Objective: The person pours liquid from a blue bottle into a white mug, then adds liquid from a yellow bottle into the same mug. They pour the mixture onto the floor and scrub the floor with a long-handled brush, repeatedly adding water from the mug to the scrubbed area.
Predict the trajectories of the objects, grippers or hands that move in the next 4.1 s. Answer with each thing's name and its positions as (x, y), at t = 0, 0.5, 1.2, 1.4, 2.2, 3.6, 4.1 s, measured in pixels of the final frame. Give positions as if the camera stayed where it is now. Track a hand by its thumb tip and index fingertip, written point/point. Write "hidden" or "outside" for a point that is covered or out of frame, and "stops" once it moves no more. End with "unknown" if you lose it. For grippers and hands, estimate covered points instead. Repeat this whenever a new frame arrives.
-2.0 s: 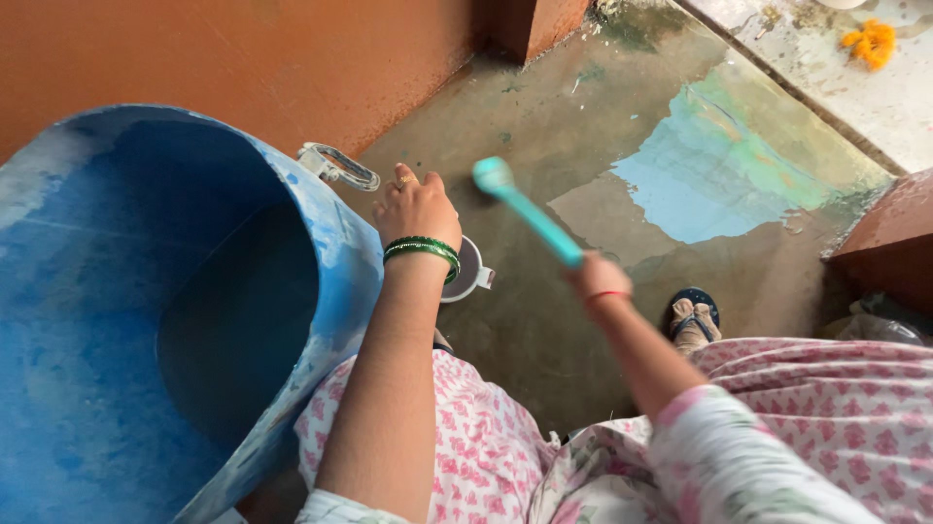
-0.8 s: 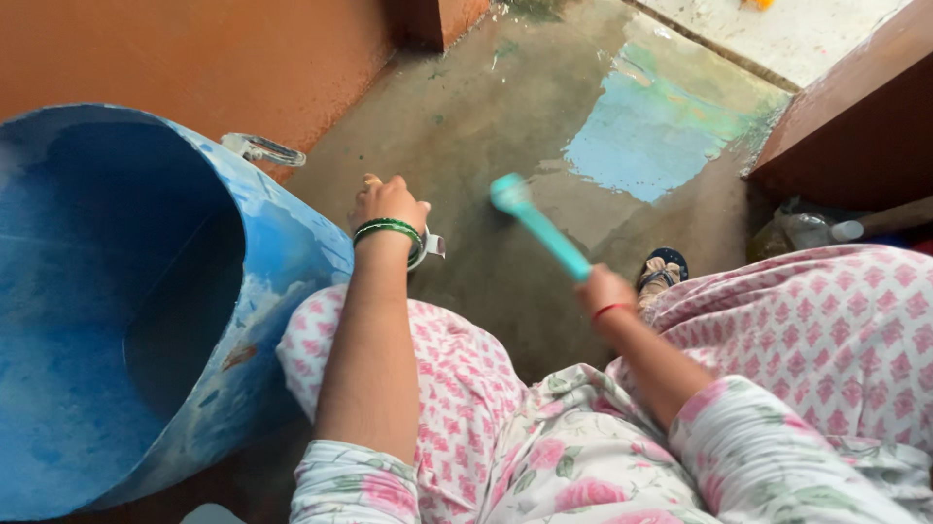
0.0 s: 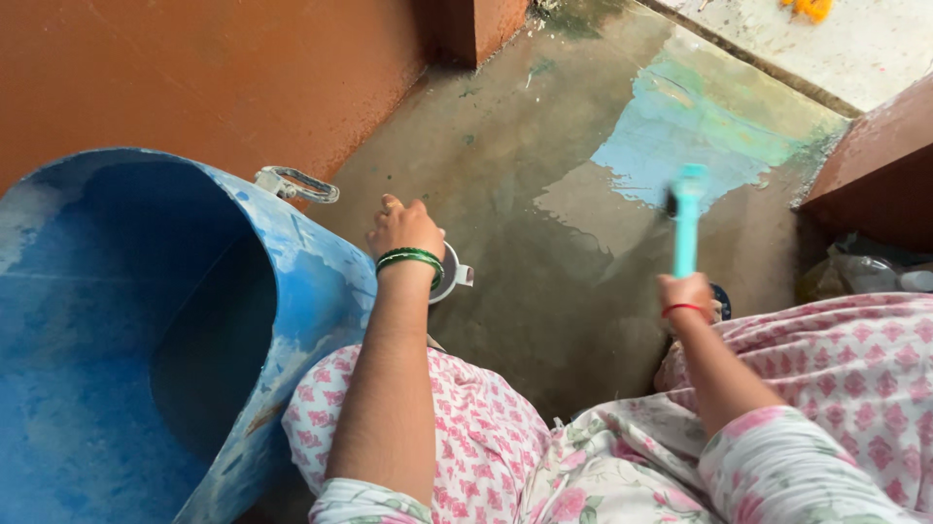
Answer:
turquoise long-handled brush: (685, 231) (653, 202) (627, 174) (484, 202) (444, 204) (526, 113) (547, 181)
left hand: (438, 232)/(417, 215) (448, 227)/(425, 206) (449, 225)/(428, 205) (450, 228)/(428, 209) (452, 227)/(426, 206) (459, 229)/(430, 203) (461, 230)/(435, 208)
right hand: (655, 281)/(668, 290) (643, 255)/(654, 266) (605, 226)/(618, 231) (525, 251)/(533, 249) (505, 232)/(515, 233) (539, 168)/(550, 172) (577, 238)/(589, 240)

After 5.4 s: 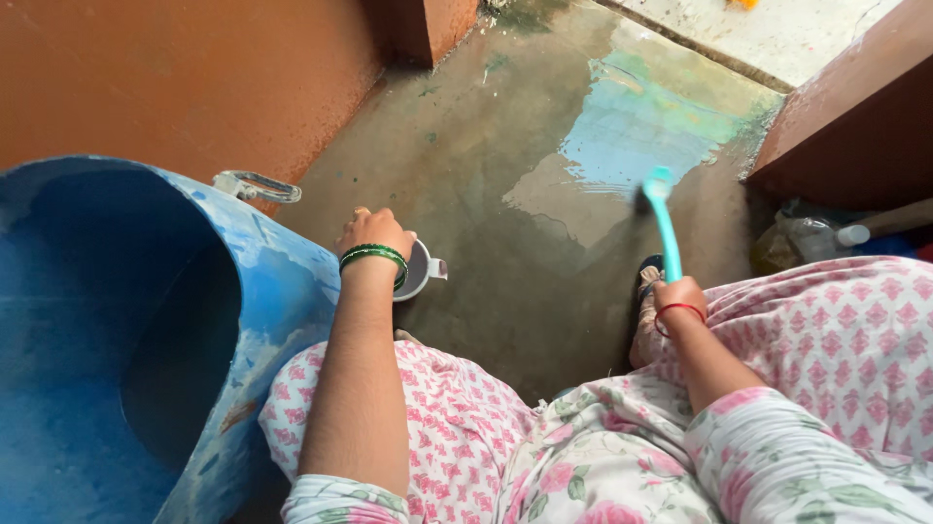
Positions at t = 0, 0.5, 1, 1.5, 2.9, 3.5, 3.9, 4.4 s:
turquoise long-handled brush: (666, 230) (619, 229) (528, 241) (479, 259) (513, 179) (479, 178) (500, 220) (616, 214)
left hand: (411, 233)/(388, 222) (418, 238)/(395, 228) (441, 242)/(416, 221) (448, 244)/(421, 219) (447, 239)/(418, 212) (447, 233)/(418, 207) (447, 237)/(419, 212) (449, 234)/(423, 215)
right hand: (645, 278)/(656, 281) (627, 288)/(640, 290) (575, 294)/(584, 290) (539, 292)/(551, 288) (551, 231)/(562, 232) (521, 226)/(532, 227) (534, 278)/(545, 276) (612, 274)/(627, 278)

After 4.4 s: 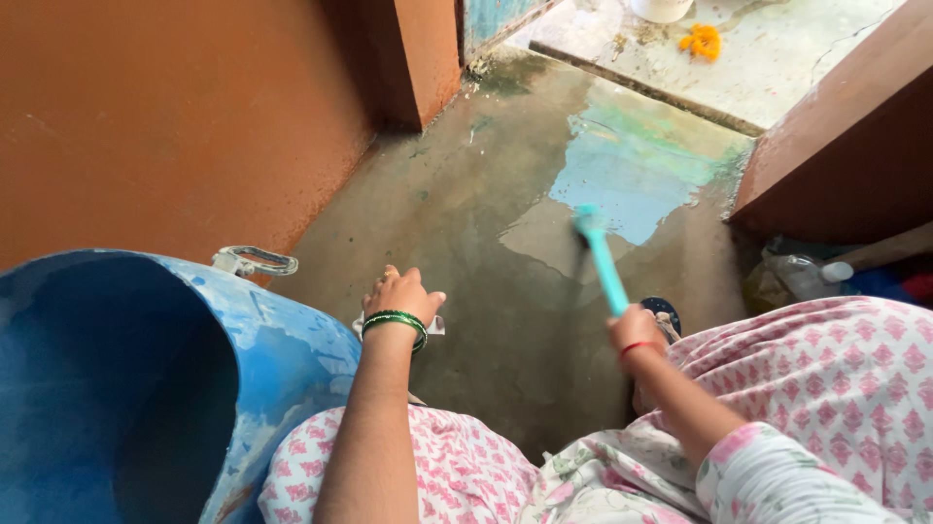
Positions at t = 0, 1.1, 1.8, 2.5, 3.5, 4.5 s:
turquoise long-handled brush: (604, 263) (652, 265) (622, 236) (593, 255) (661, 286) (609, 259)
left hand: (441, 295)/(415, 277) (438, 298)/(413, 282) (445, 297)/(421, 280) (445, 301)/(419, 283) (444, 317)/(418, 296) (464, 299)/(441, 275)
right hand: (604, 323)/(620, 325) (633, 314)/(646, 321) (607, 285)/(620, 291) (596, 319)/(605, 323) (640, 335)/(647, 344) (630, 318)/(643, 322)

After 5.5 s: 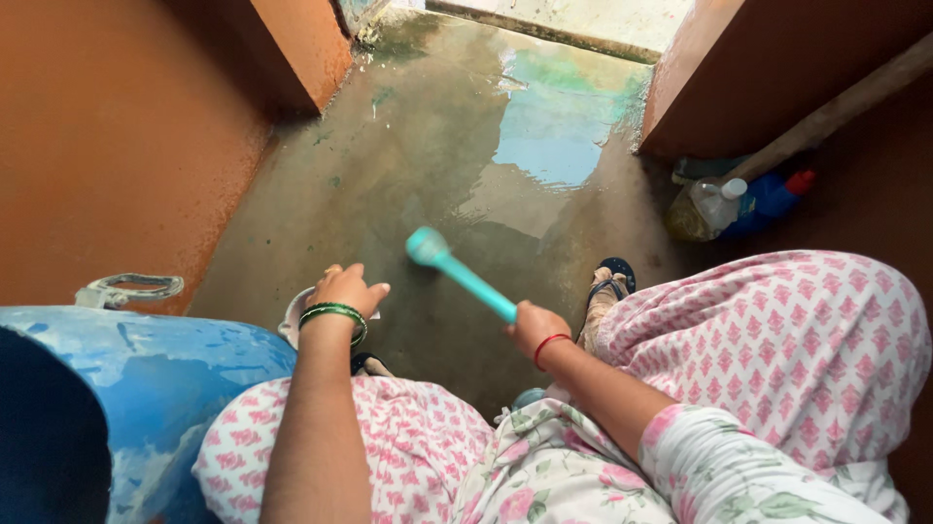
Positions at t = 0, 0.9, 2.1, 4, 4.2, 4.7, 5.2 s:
turquoise long-handled brush: (469, 281) (613, 232) (584, 212) (492, 283) (466, 287) (433, 295) (443, 259)
left hand: (385, 288)/(359, 274) (368, 307)/(341, 294) (359, 324)/(334, 314) (368, 318)/(345, 307) (370, 318)/(350, 306) (371, 310)/(349, 301) (375, 303)/(350, 288)
right hand: (516, 320)/(531, 313) (593, 276)/(605, 283) (568, 265)/(582, 271) (530, 334)/(544, 327) (518, 329)/(533, 322) (497, 325)/(512, 314) (492, 304)/(500, 299)

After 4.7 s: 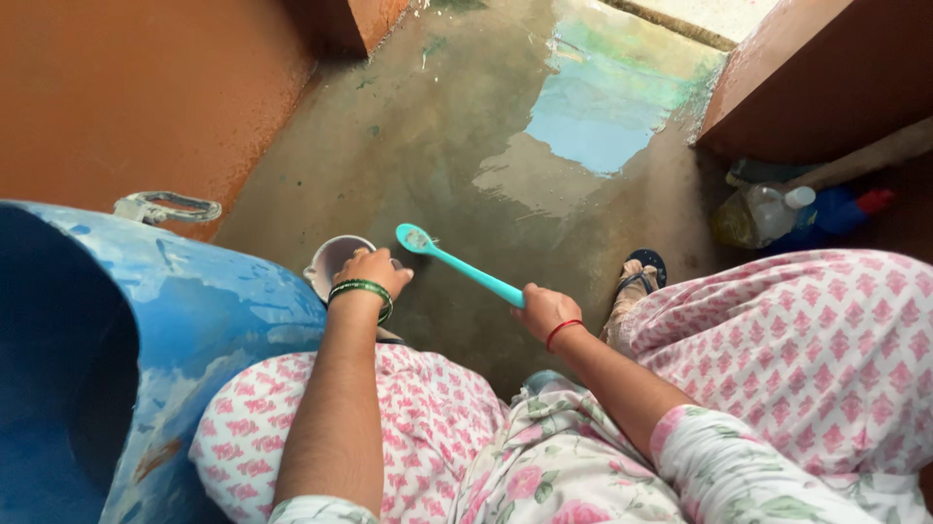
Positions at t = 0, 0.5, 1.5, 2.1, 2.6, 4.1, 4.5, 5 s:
turquoise long-handled brush: (465, 268) (479, 233) (582, 158) (573, 168) (514, 208) (614, 194) (449, 231) (432, 234)
white plastic mug: (341, 266) (341, 266) (341, 266) (341, 266) (346, 279) (5, 382) (6, 364) (8, 334)
left hand: (410, 273)/(387, 261) (414, 266)/(389, 249) (409, 257)/(378, 229) (380, 277)/(360, 266) (374, 305)/(377, 306) outside (233, 378)/(217, 367) (183, 411)/(169, 402)
right hand: (526, 305)/(542, 296) (523, 284)/(531, 280) (574, 214)/(585, 219) (576, 226)/(585, 235) (557, 267)/(570, 264) (595, 247)/(603, 260) (504, 276)/(515, 270) (483, 290)/(492, 283)

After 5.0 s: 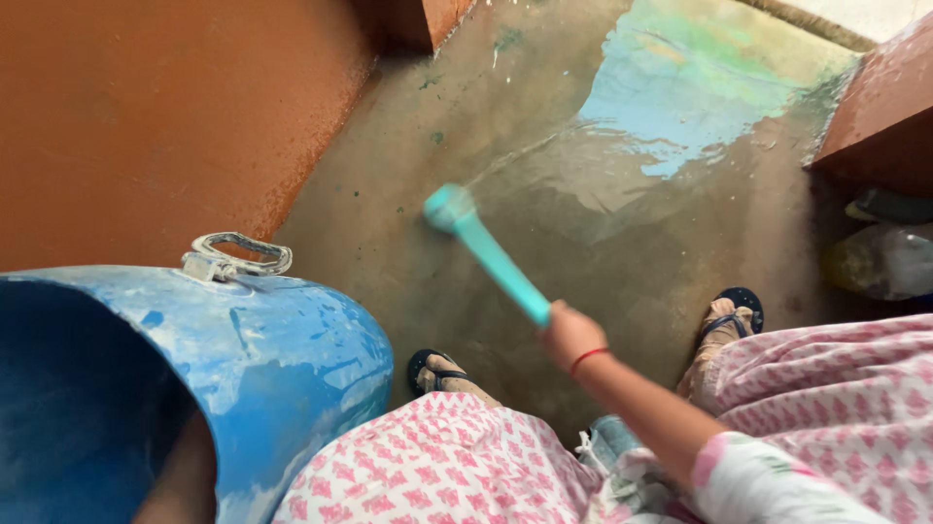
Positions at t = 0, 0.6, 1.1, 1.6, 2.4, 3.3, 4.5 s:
turquoise long-handled brush: (494, 259) (598, 244) (618, 233) (706, 207) (521, 255) (602, 158) (446, 134)
white plastic mug: (39, 407) (29, 392) (639, 417) (443, 265) (470, 309) (470, 309) hidden
left hand: (224, 432)/(210, 419) (107, 480)/(102, 449) (602, 427)/(591, 402) (456, 293)/(457, 297) (501, 315)/(470, 300) (475, 303)/(445, 290) (444, 266)/(398, 250)
right hand: (547, 328)/(557, 320) (613, 314)/(629, 311) (601, 305)/(605, 313) (686, 281)/(693, 287) (581, 310)/(595, 302) (593, 218)/(607, 221) (487, 184)/(489, 185)

